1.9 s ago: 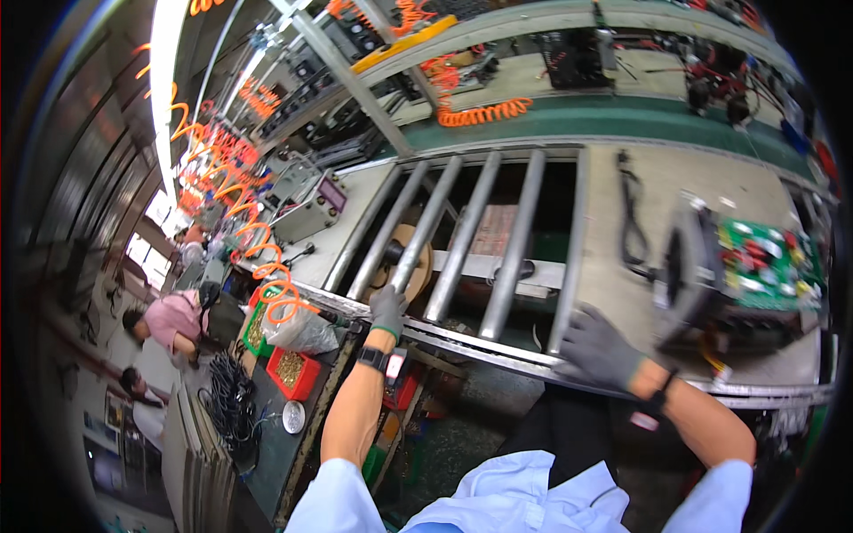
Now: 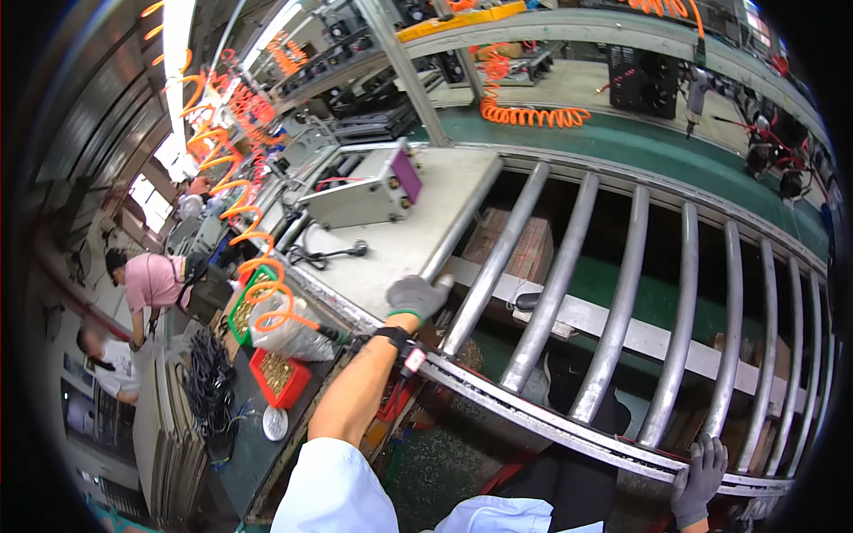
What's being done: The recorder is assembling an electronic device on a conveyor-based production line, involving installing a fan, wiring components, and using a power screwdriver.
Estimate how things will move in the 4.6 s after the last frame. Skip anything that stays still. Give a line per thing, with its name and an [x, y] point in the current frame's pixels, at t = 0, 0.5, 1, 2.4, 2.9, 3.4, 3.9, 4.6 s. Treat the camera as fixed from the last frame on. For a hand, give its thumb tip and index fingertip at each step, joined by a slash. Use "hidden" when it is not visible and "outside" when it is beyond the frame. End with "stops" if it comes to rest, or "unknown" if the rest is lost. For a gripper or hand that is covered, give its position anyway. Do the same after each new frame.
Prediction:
grey metal chassis with purple panel and fan: [363, 193] [363, 193] [363, 193] [660, 412] [604, 387] [619, 390] [630, 383] [634, 352]
beige pallet board: [407, 233] [485, 273] [567, 318] [623, 284] stops
left hand: [448, 279]/[417, 292] [599, 371]/[555, 351] [591, 403]/[588, 369] [635, 273]/[634, 272] [582, 251]/[586, 252] [573, 252]/[580, 255] [491, 330]/[481, 308] [363, 389]/[361, 376]
right hand: [685, 470]/[698, 449] [691, 462]/[706, 439] [683, 359]/[692, 322] [684, 441]/[711, 441] [640, 430]/[666, 422] [651, 416]/[678, 410] [618, 375]/[623, 378] [528, 361]/[542, 352]

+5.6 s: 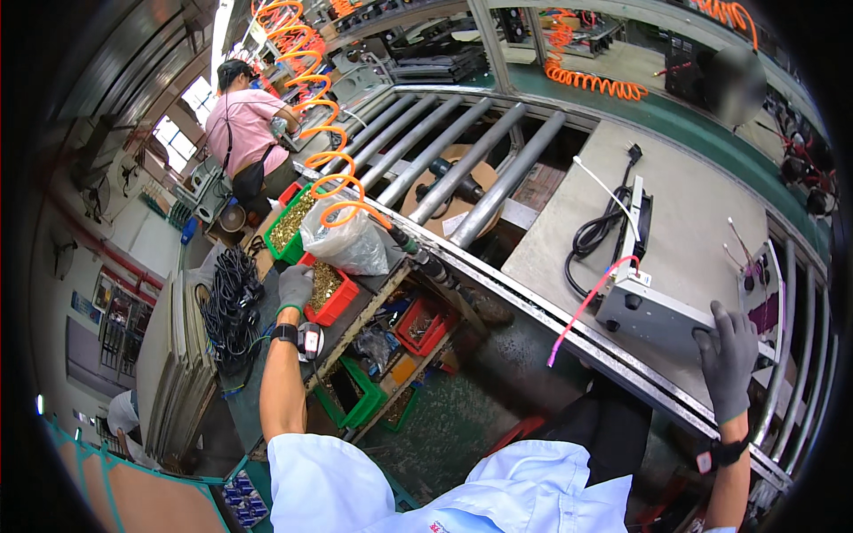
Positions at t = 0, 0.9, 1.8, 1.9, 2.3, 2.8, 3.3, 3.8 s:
pneumatic screwdriver: hidden hidden [726, 520] [709, 524] [645, 443] [589, 432] [578, 407] [598, 414]
left hand: [312, 272]/[312, 272] [660, 359]/[661, 353] [658, 342]/[655, 339] [652, 340]/[651, 338] [631, 367]/[628, 381] [557, 356]/[562, 366] [377, 277]/[379, 270] [327, 227]/[332, 218]
right hand: [702, 339]/[717, 308] [744, 384]/[762, 366] outside outside [635, 488]/[646, 473] [595, 476]/[581, 450] [567, 450]/[582, 433] [580, 457]/[597, 435]

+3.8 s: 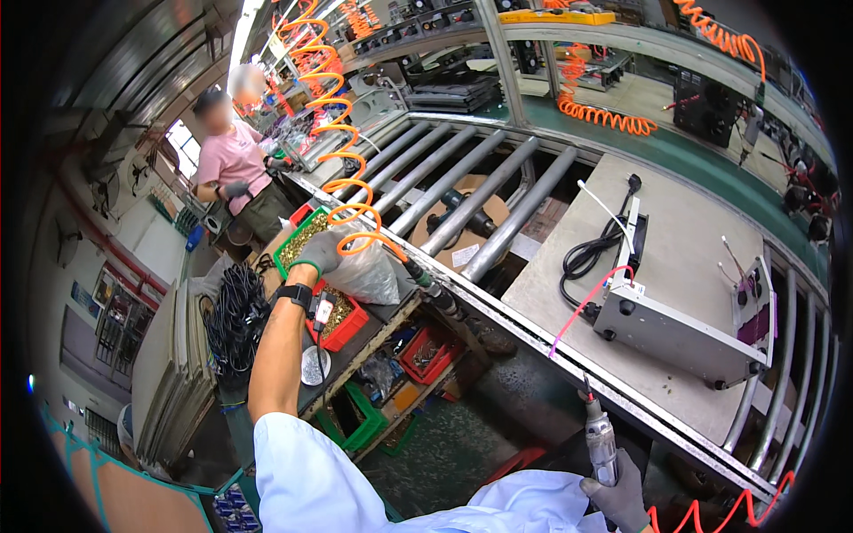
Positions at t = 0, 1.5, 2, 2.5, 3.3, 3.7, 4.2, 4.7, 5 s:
pneumatic screwdriver: [601, 444] [681, 436] [683, 434] [682, 432] [682, 432] [686, 429] [670, 469] [662, 465] [659, 467]
silver metal standoff: hidden hidden [687, 367] [729, 310] [723, 332] [723, 329] hidden hidden hidden
left hand: [339, 251]/[344, 242] [639, 374]/[644, 365] [665, 356]/[671, 353] [716, 302]/[714, 303] [707, 335]/[702, 333] [712, 331]/[704, 332] [668, 388]/[669, 383] [657, 383]/[659, 379] [653, 383]/[655, 376]
right hand: [583, 485]/[600, 463] [654, 467]/[665, 457] [656, 461]/[665, 455] [655, 460]/[662, 456] [667, 455]/[657, 458] [673, 450]/[660, 456] [648, 492]/[651, 489] [639, 493]/[645, 488] [636, 494]/[642, 489]

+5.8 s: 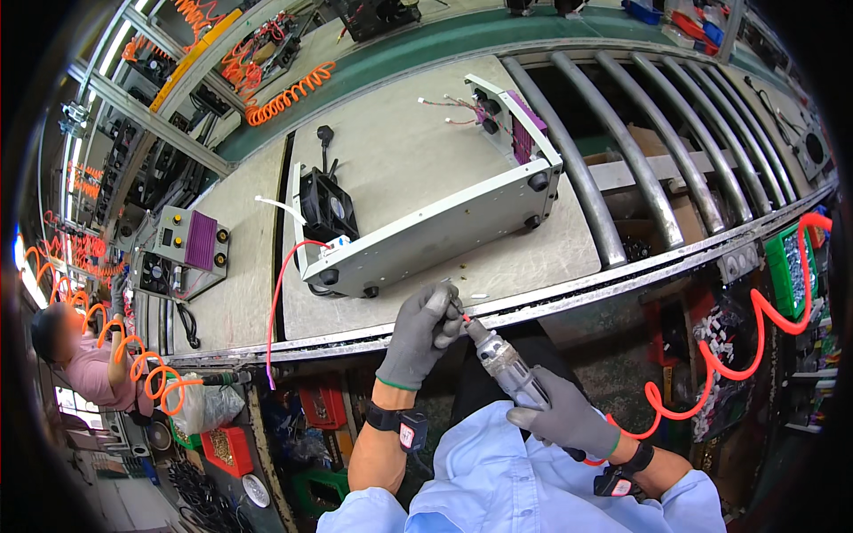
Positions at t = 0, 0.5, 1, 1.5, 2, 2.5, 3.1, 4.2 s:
grey metal chassis with purple panel and fan: [433, 229] [433, 229] [433, 229] [433, 229] [451, 242] [461, 244] [465, 260] [437, 236]
pneumatic screwdriver: [510, 372] [526, 356] [518, 324] [513, 326] [509, 336] [509, 332] [513, 340] [517, 372]
silver metal standoff: [478, 296] [478, 296] [436, 226] [454, 198] hidden hidden hidden hidden
left hand: [441, 286]/[455, 294] [473, 301]/[471, 295] [429, 235]/[436, 224] [457, 185]/[454, 192] [464, 241]/[473, 243] [472, 239]/[475, 243] [469, 254]/[464, 258] [443, 290]/[458, 306]
right hand: [507, 416]/[522, 394] [517, 396]/[529, 384] [511, 357]/[522, 354] [507, 364]/[518, 356] [501, 372]/[513, 359] [510, 367]/[506, 364] [503, 372]/[520, 363] [517, 420]/[530, 404]

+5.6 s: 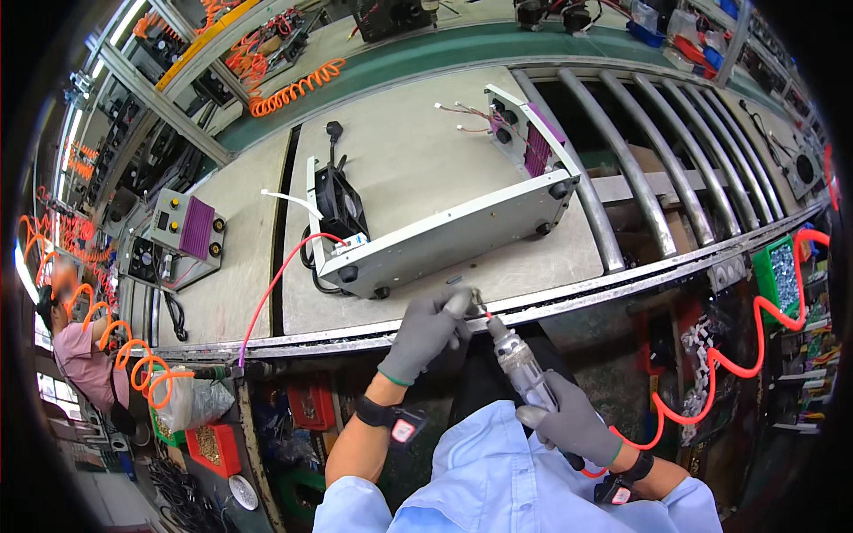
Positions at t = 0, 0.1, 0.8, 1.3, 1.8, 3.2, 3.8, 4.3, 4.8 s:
pneumatic screwdriver: [522, 369] [526, 360] [463, 345] [459, 343] [438, 347] [494, 365] [545, 354] [537, 374] [530, 349]
silver metal standoff: [454, 280] [443, 275] [367, 241] [403, 217] hidden hidden hidden hidden hidden
silver metal standoff: hidden hidden [463, 279] [463, 279] [463, 279] [463, 279] [463, 279] [463, 279] [439, 244]
left hand: [468, 301]/[470, 299] [458, 284]/[455, 276] [362, 247]/[369, 238] [404, 220]/[395, 227] [411, 230]/[400, 235] [438, 229]/[433, 218] [493, 267]/[491, 263] [488, 298]/[489, 311] [464, 291]/[464, 279]
right hand: [522, 416]/[530, 402] [519, 404]/[530, 392] [458, 391]/[474, 378] [451, 390]/[465, 377] [430, 388]/[439, 388] [486, 404]/[496, 397] [541, 398]/[548, 384] [544, 415]/[542, 400] [526, 388]/[532, 380]

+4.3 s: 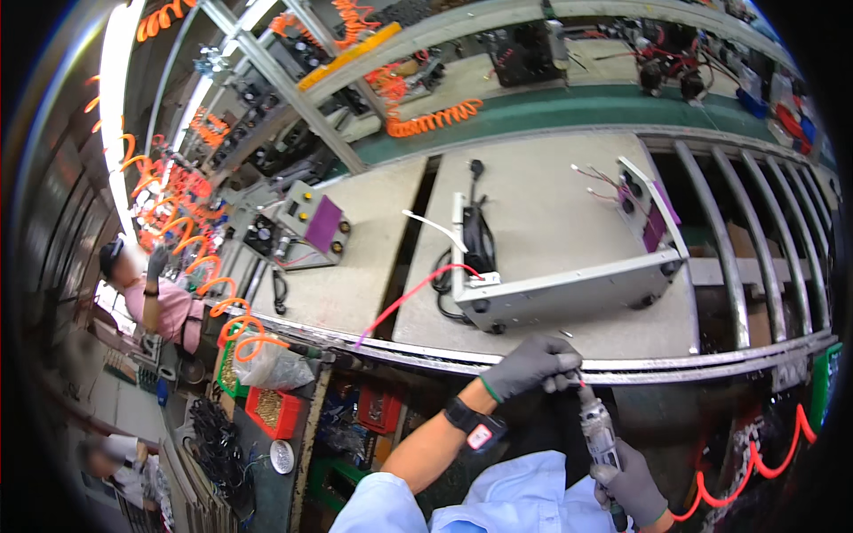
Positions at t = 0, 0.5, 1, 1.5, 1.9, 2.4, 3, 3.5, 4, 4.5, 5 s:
grey metal chassis with purple panel and fan: [573, 293] [573, 293] [573, 293] [576, 297] [570, 301] [570, 305] [571, 306] [571, 298] [590, 276] [559, 268] [575, 296]
pneumatic screwdriver: [598, 433] [599, 409] [553, 398] [544, 395] [541, 398] [540, 400] [538, 398] [541, 392] [630, 450] hidden hidden
silver metal standoff: [565, 333] [551, 297] [533, 253] hidden hidden hidden hidden hidden hidden hidden hidden
left hand: [578, 355]/[576, 367] [558, 344]/[561, 333] [534, 245]/[534, 247] [529, 299]/[527, 293] [531, 305]/[526, 298] [529, 310]/[522, 302] [537, 308]/[528, 302] [536, 305]/[533, 303] [575, 264]/[555, 244] [529, 278]/[524, 275] [554, 342]/[545, 332]
right hand: [591, 471]/[595, 458] [585, 442]/[592, 438] [538, 424]/[550, 424] [530, 423]/[540, 423] [526, 424]/[533, 427] [525, 425]/[533, 428] [524, 427]/[529, 429] [526, 421]/[532, 424] [628, 483]/[641, 455] [773, 407]/[779, 393] [771, 376]/[780, 369]

